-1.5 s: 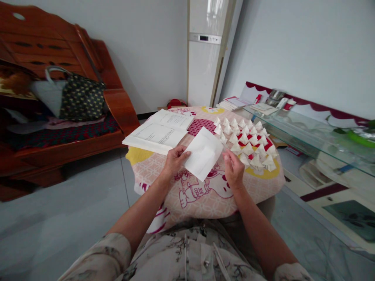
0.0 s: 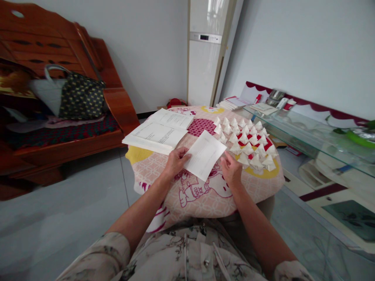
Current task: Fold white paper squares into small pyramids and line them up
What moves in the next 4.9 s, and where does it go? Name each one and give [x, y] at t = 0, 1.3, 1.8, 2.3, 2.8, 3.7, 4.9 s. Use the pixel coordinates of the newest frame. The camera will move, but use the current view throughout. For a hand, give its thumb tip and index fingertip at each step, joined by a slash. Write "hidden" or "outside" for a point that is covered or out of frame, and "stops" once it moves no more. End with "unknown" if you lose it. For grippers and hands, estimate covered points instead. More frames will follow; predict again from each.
white paper square: [205, 155] [203, 157] [203, 165] [203, 165] [197, 152] [205, 164] [215, 191]
left hand: [193, 156]/[192, 156] [198, 162]/[200, 158] [206, 147]/[205, 161] [207, 148]/[205, 159] [202, 149]/[199, 156] [193, 133]/[196, 135] [206, 160]/[202, 161]
right hand: [222, 158]/[222, 151] [215, 161]/[212, 153] [216, 162]/[209, 152] [215, 163]/[208, 153] [218, 156]/[215, 145] [216, 143]/[210, 134] [205, 161]/[208, 165]

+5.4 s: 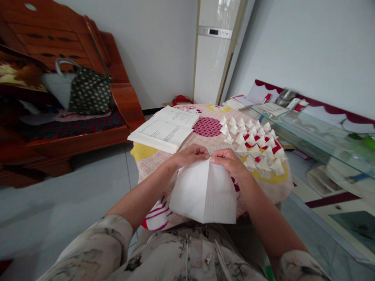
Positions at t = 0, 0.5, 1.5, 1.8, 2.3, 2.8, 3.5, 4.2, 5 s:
white paper square: [219, 193] [218, 193] [221, 174] stops
white paper square: [190, 191] [189, 191] [191, 170] stops
left hand: [212, 160]/[208, 162] [212, 160]/[207, 161] [203, 166]/[205, 156] [203, 167]/[203, 155] [203, 167]/[203, 156] [203, 167]/[204, 155] [201, 170]/[202, 158] unknown
right hand: [211, 161]/[213, 165] [210, 161]/[213, 165] [222, 157]/[223, 157] [228, 154]/[227, 159] [229, 157]/[228, 161] [229, 158]/[228, 162] [232, 160]/[230, 165] [234, 162]/[230, 166] [234, 162]/[232, 167]

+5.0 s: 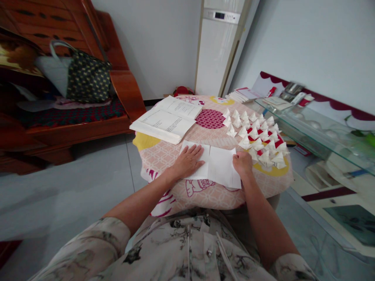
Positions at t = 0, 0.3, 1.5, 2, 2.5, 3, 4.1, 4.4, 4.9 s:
right hand: [236, 155]/[233, 159] [235, 157]/[235, 166] [235, 165]/[241, 172] [236, 165]/[241, 172] [236, 168]/[237, 174] [234, 176]/[231, 171] [236, 171]/[237, 175] stops

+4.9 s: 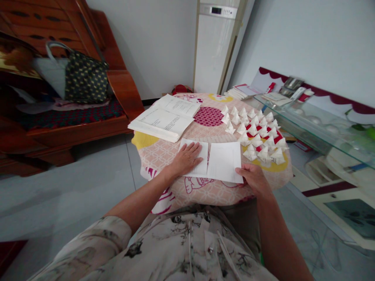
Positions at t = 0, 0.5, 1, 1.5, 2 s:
white paper square: [225, 162] [227, 162] [227, 162] [226, 163] [224, 140]
white paper square: [193, 158] [193, 159] [191, 158] [183, 123] [179, 121]
left hand: [201, 158]/[201, 147] [198, 154]/[198, 145] [187, 155]/[182, 139] [172, 121]/[174, 116] [182, 112]/[179, 105]
right hand: [236, 169]/[236, 172] [237, 169]/[239, 173] [237, 169]/[237, 173] [237, 169]/[237, 174] [235, 145]/[235, 148]

